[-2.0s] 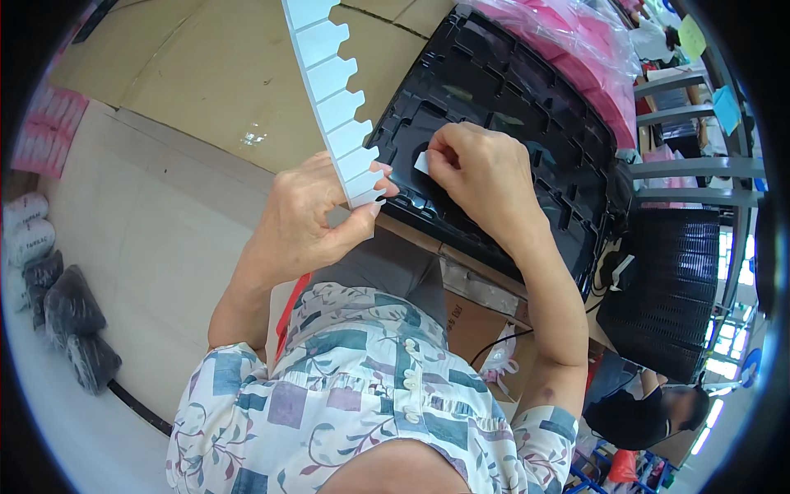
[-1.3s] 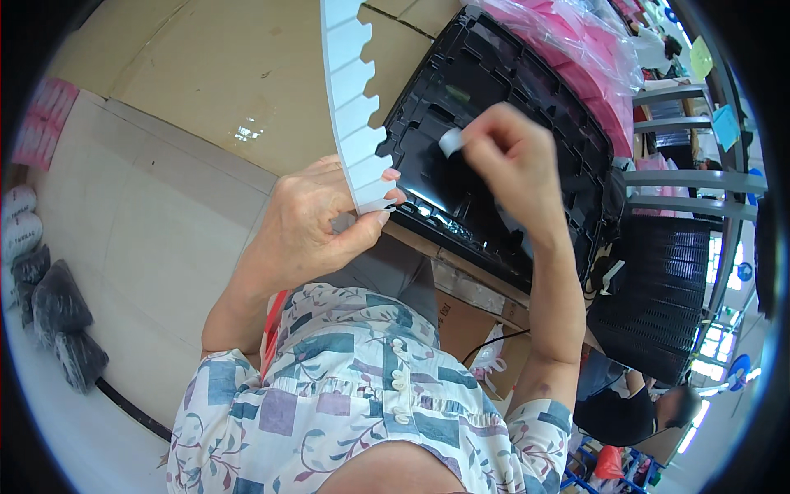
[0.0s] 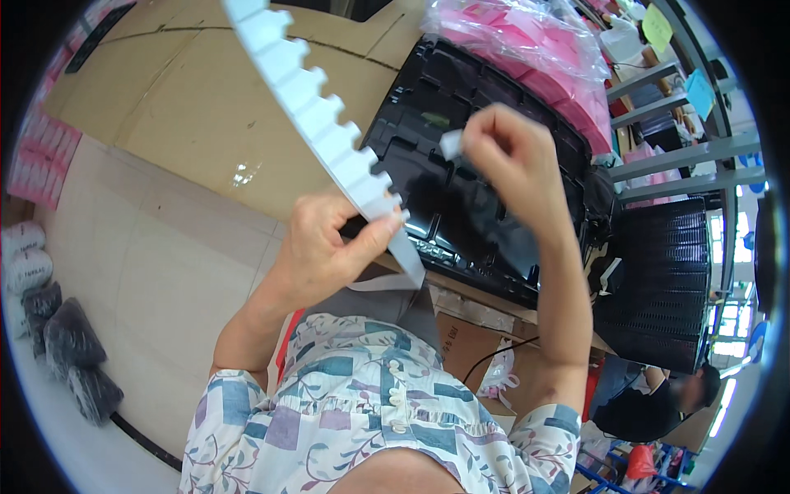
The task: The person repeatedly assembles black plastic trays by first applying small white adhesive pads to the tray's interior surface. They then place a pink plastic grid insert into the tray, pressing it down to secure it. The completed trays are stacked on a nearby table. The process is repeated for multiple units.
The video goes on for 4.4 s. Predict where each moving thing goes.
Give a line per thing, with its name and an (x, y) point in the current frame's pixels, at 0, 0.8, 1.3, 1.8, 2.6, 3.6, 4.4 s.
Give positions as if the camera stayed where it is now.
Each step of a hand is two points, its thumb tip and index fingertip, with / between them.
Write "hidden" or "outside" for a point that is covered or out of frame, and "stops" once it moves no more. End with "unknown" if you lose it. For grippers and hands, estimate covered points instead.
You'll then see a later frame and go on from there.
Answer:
white strip of adhesive pads: (309, 117) (280, 107) (298, 96) (269, 114) (341, 68) (390, 94) (338, 86)
small white adhesive pad: (452, 144) (450, 69) (448, 72) hidden hidden hidden hidden
small white adhesive pad: hidden hidden hidden hidden (432, 174) (490, 198) (568, 157)
left hand: (391, 222)/(393, 214) (386, 246)/(395, 238) (388, 246)/(397, 238) (386, 249)/(394, 241) (413, 170)/(426, 161) (471, 184)/(481, 184) (431, 217)/(443, 229)
right hand: (471, 144)/(470, 143) (456, 63)/(463, 64) (449, 69)/(455, 66) (461, 53)/(465, 62) (468, 148)/(464, 181) (501, 212)/(507, 209) (571, 154)/(577, 154)

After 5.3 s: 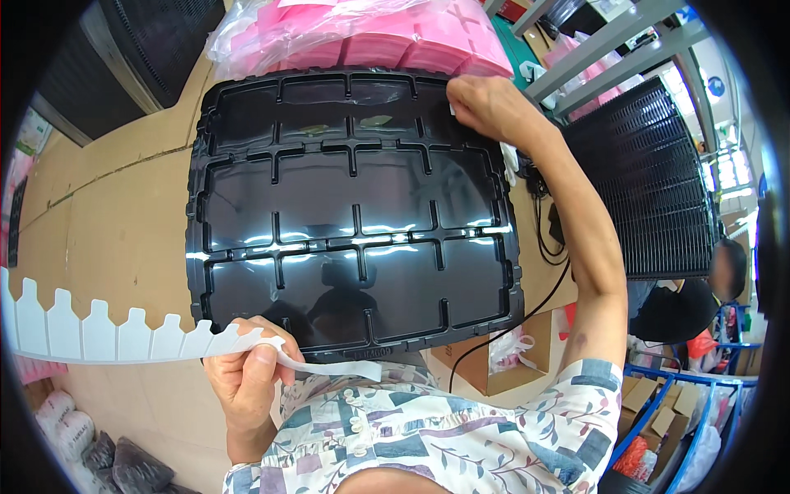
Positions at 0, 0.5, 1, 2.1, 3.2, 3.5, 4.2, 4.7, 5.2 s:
white strip of adhesive pads: (117, 338) (111, 325) (193, 178) (183, 254) (199, 230) (186, 242) (38, 274) stops
small white adhesive pad: hidden hidden (354, 304) (495, 315) (486, 291) (486, 292) (479, 291) stops
left hand: (260, 343)/(276, 345) (259, 342)/(272, 340) (337, 297)/(340, 277) (338, 369)/(341, 360) (332, 338)/(331, 327) (335, 338)/(333, 326) (96, 376)/(68, 371) (281, 66)/(272, 27) (306, 84)/(305, 35)
right hand: (457, 108)/(463, 103) (489, 70)/(484, 77) (467, 278)/(447, 296) (506, 284)/(509, 275) (489, 268)/(500, 266) (489, 272)/(500, 272) (530, 353)/(537, 346) (535, 141)/(525, 129) outside

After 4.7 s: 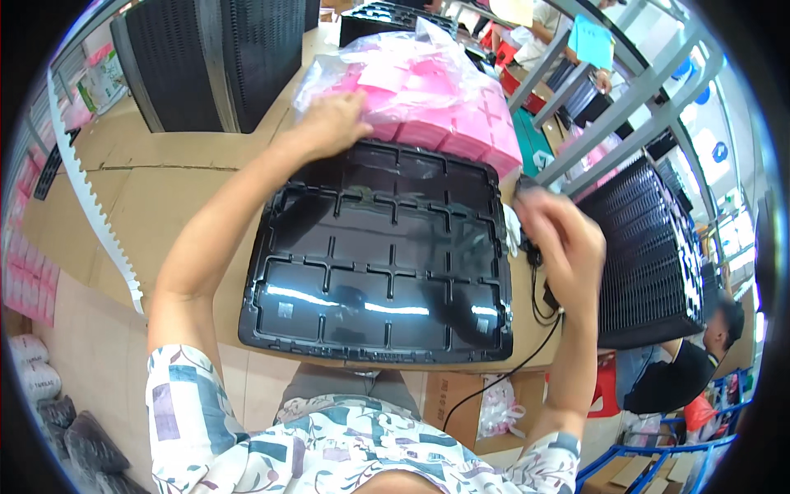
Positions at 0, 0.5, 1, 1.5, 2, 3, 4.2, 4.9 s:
pink grid insert sheet: (401, 93) (396, 87) (380, 54) (403, 105) (405, 139) (398, 234) (396, 253) (394, 253)
left hand: (363, 130)/(362, 95) (378, 150)/(386, 110) (352, 83)/(349, 40) (335, 119)/(336, 112) (295, 184)/(306, 179) (269, 289)/(286, 281) (277, 292)/(283, 285) (278, 291)/(284, 282)
right hand: (534, 214)/(529, 206) (417, 58)/(420, 61) (431, 24)/(437, 30) (457, 110)/(452, 86) (494, 190)/(491, 177) (528, 296)/(512, 293) (506, 316)/(511, 302) (500, 320)/(502, 308)

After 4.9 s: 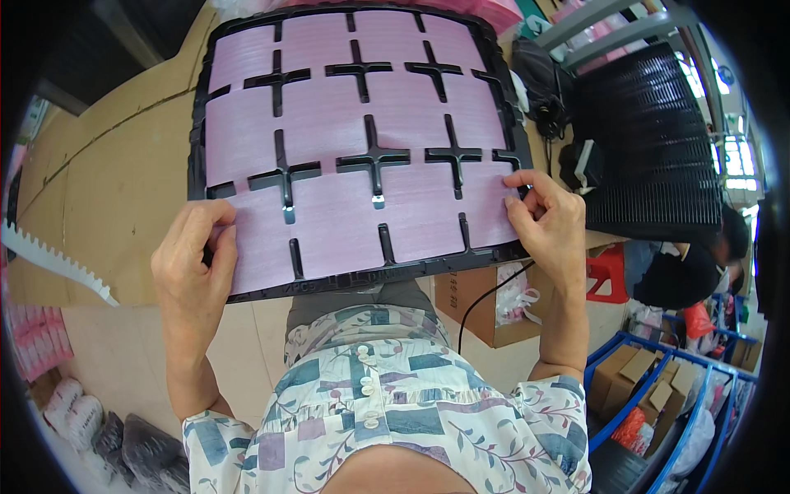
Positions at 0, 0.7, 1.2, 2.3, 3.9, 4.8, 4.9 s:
left hand: (227, 230)/(228, 218) (225, 222)/(228, 210) (220, 219)/(220, 208) (217, 245)/(229, 212) (228, 218)/(229, 178) (305, 334)/(291, 242) (304, 330)/(293, 238)
right hand: (514, 200)/(515, 184) (524, 199)/(521, 184) (516, 199)/(517, 189) (517, 211)/(506, 187) (389, 231)/(358, 205) (491, 274)/(504, 205) (494, 277)/(504, 212)

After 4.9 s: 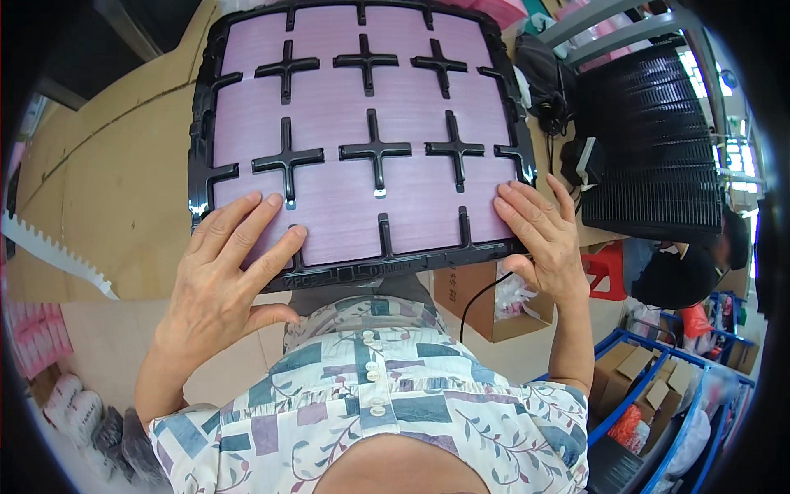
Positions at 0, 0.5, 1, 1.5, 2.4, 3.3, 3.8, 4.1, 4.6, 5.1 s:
black plastic tray: (367, 126) (367, 126) (367, 126) (367, 126) (367, 126) (370, 128) (691, 140) (709, 164) (713, 164) (714, 137)
pink grid insert sheet: (367, 123) (367, 123) (367, 123) (367, 123) (367, 123) (364, 104) (688, 127) (707, 154) (715, 161) (715, 132)
left hand: (304, 323)/(292, 232) (255, 111)/(245, 59) (267, 87)/(256, 50) (236, 28)/(248, 29) (262, 314)/(244, 253) (145, 208)/(165, 167) (693, 130)/(681, 113) (717, 151)/(708, 148) (366, 165)/(375, 111) (184, 210)/(189, 166)
right hand: (492, 269)/(502, 205) (495, 97)/(499, 62) (479, 59)/(479, 37) (491, 51)/(483, 33) (515, 253)/(515, 201) (520, 265)/(532, 250) (711, 296)/(720, 288) (688, 193)/(713, 179) (715, 194)/(718, 185) (715, 192)/(717, 177)

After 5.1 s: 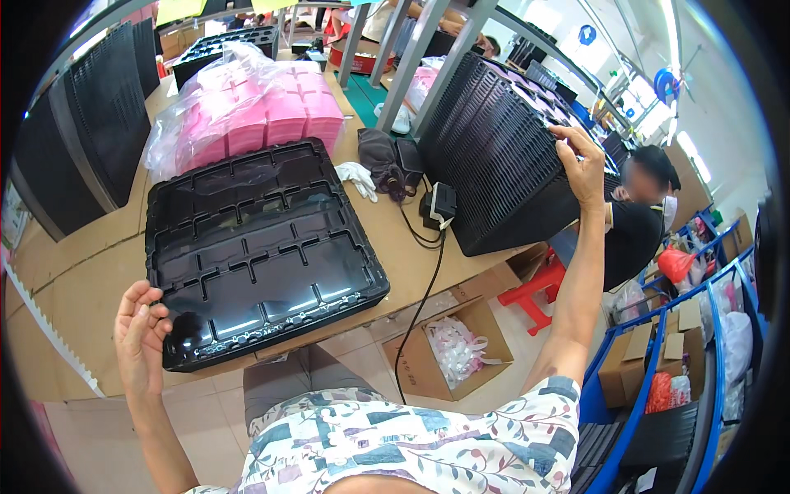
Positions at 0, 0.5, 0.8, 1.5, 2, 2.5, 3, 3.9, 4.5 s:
white strip of adhesive pads: (43, 327) (48, 324) (63, 361) (99, 339) (91, 372) (116, 340) (117, 335) (122, 334) (105, 342)
small white adhesive pad: hidden hidden hidden (175, 362) (186, 384) (194, 319) (194, 318) hidden hidden
left hand: (143, 306)/(145, 281) (59, 352)/(59, 346) (95, 363)/(100, 352) (164, 356)/(169, 352) (161, 374)/(160, 371) (189, 374)/(186, 362) (186, 375)/(184, 361) (190, 376)/(184, 361) (173, 358)/(162, 333)
right hand: (562, 142)/(557, 129) (309, 356)/(297, 349) (224, 376)/(208, 371) (182, 365)/(184, 360) (186, 369)/(185, 360) (192, 314)/(199, 303) (194, 309)/(198, 303) (195, 322)/(199, 316) (188, 319)/(186, 321)

